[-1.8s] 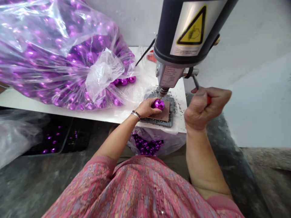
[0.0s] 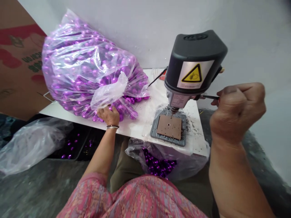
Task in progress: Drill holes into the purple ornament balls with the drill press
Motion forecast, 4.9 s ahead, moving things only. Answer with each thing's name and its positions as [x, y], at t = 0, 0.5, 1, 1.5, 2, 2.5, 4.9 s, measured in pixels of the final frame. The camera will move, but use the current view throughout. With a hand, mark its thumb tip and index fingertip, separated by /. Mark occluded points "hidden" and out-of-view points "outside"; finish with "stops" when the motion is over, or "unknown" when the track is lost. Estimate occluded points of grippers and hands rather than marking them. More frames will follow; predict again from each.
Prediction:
large clear bag of purple balls: [91, 71] [90, 71] [92, 75] [95, 82] stops
shiny purple ornament ball: hidden hidden hidden [145, 110] [145, 110] [146, 117] [170, 120]
left hand: [114, 106]/[112, 105] [102, 86]/[104, 89] unknown
right hand: [230, 88]/[222, 96] [234, 89]/[225, 96] [239, 90]/[227, 98] [238, 92]/[222, 99] [241, 97]/[220, 99] [236, 97]/[219, 101] unknown

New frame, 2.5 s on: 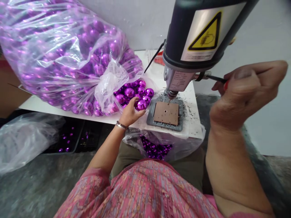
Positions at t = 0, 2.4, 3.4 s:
drill press feed lever with red grip: [218, 79] hidden [212, 90]
shiny purple ornament ball: [141, 105] [166, 107] [167, 107]
left hand: [143, 110]/[140, 98] [168, 113]/[168, 101] [169, 114]/[169, 105]

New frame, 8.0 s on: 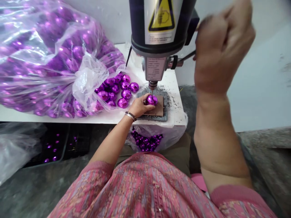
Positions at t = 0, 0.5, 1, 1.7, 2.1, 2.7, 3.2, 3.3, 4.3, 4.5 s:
drill press feed lever with red grip: [191, 54] [185, 77] [187, 69] [190, 57] [192, 56] [193, 52] [188, 65] [186, 71] [190, 58] [193, 54]
shiny purple ornament ball: [126, 94] [126, 94] [126, 94] [128, 94] [145, 98] [151, 100] [152, 101] [153, 101] [152, 101] [153, 109]
left hand: [154, 107]/[150, 94] [154, 106]/[152, 94] [154, 107]/[152, 95] [132, 93]/[127, 96] [147, 101]/[146, 93] [151, 105]/[150, 94] [152, 107]/[153, 93] [152, 107]/[152, 94] [153, 109]/[153, 96] [141, 104]/[142, 96]
right hand: [210, 14]/[217, 34] [188, 80]/[185, 82] [204, 60]/[195, 71] [220, 21]/[209, 46] [227, 12]/[214, 37] outside/[211, 23] [203, 57]/[199, 67] [198, 66]/[193, 74] [213, 35]/[204, 55] [228, 1]/[216, 29]

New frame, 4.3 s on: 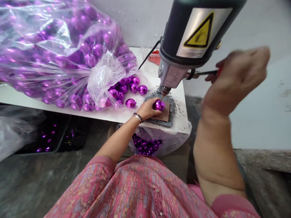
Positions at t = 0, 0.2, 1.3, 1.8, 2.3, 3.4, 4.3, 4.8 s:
drill press feed lever with red grip: [209, 73] [212, 69] hidden hidden hidden [197, 89] [210, 72] [207, 75]
shiny purple ornament ball: [159, 106] [159, 114] hidden hidden hidden hidden hidden hidden
shiny purple ornament ball: [131, 104] [131, 104] [156, 103] [157, 104] [160, 105] [160, 106] hidden hidden
shiny purple ornament ball: hidden hidden [134, 95] [134, 95] [134, 95] [134, 95] [137, 95] [126, 125]
left hand: [159, 113]/[161, 101] [149, 107]/[150, 100] [156, 105]/[158, 98] [156, 110]/[157, 99] [159, 112]/[161, 99] [160, 112]/[162, 100] [139, 100]/[136, 94] [128, 130]/[129, 118]
right hand: [236, 57]/[222, 72] [253, 31]/[239, 51] unknown

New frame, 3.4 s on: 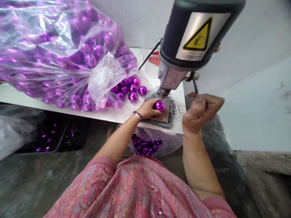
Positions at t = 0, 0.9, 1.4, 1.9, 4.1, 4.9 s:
drill press feed lever with red grip: [196, 90] [209, 74] [207, 76] [205, 78] [212, 64] [199, 91]
shiny purple ornament ball: [133, 96] [136, 96] [125, 125] [27, 130] hidden hidden
shiny purple ornament ball: [142, 91] [142, 91] [142, 91] [142, 91] [159, 106] [159, 106]
left hand: [159, 113]/[161, 101] [138, 100]/[135, 95] [127, 130]/[129, 118] unknown
right hand: [199, 101]/[195, 100] [250, 48]/[226, 66] [245, 58]/[220, 72] [243, 64]/[219, 75] [247, 17]/[240, 41] [201, 99]/[195, 99]

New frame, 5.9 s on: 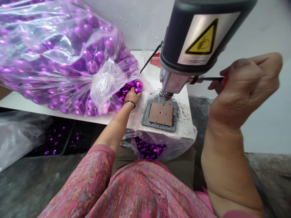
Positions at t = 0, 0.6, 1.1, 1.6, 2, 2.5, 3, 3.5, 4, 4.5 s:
drill press feed lever with red grip: [212, 79] [218, 63] [218, 65] [218, 68] [211, 92] [200, 96] [215, 76] [214, 78] [217, 73] [216, 75]
shiny purple ornament ball: [137, 90] [155, 106] [161, 109] [163, 109] [163, 109] [162, 109] [163, 120] hidden hidden hidden
shiny purple ornament ball: hidden hidden [134, 94] [134, 94] [134, 94] [134, 94] [134, 94] [137, 95] [154, 106] [160, 108]
left hand: [140, 94]/[136, 89] [158, 109]/[156, 106] [161, 114]/[159, 104] [163, 115]/[161, 103] [163, 115]/[161, 102] [163, 115]/[161, 103] [153, 122]/[163, 112] [140, 97]/[136, 91] [158, 106]/[158, 104] [161, 114]/[160, 104]
right hand: [248, 60]/[230, 77] [260, 4]/[233, 38] unknown

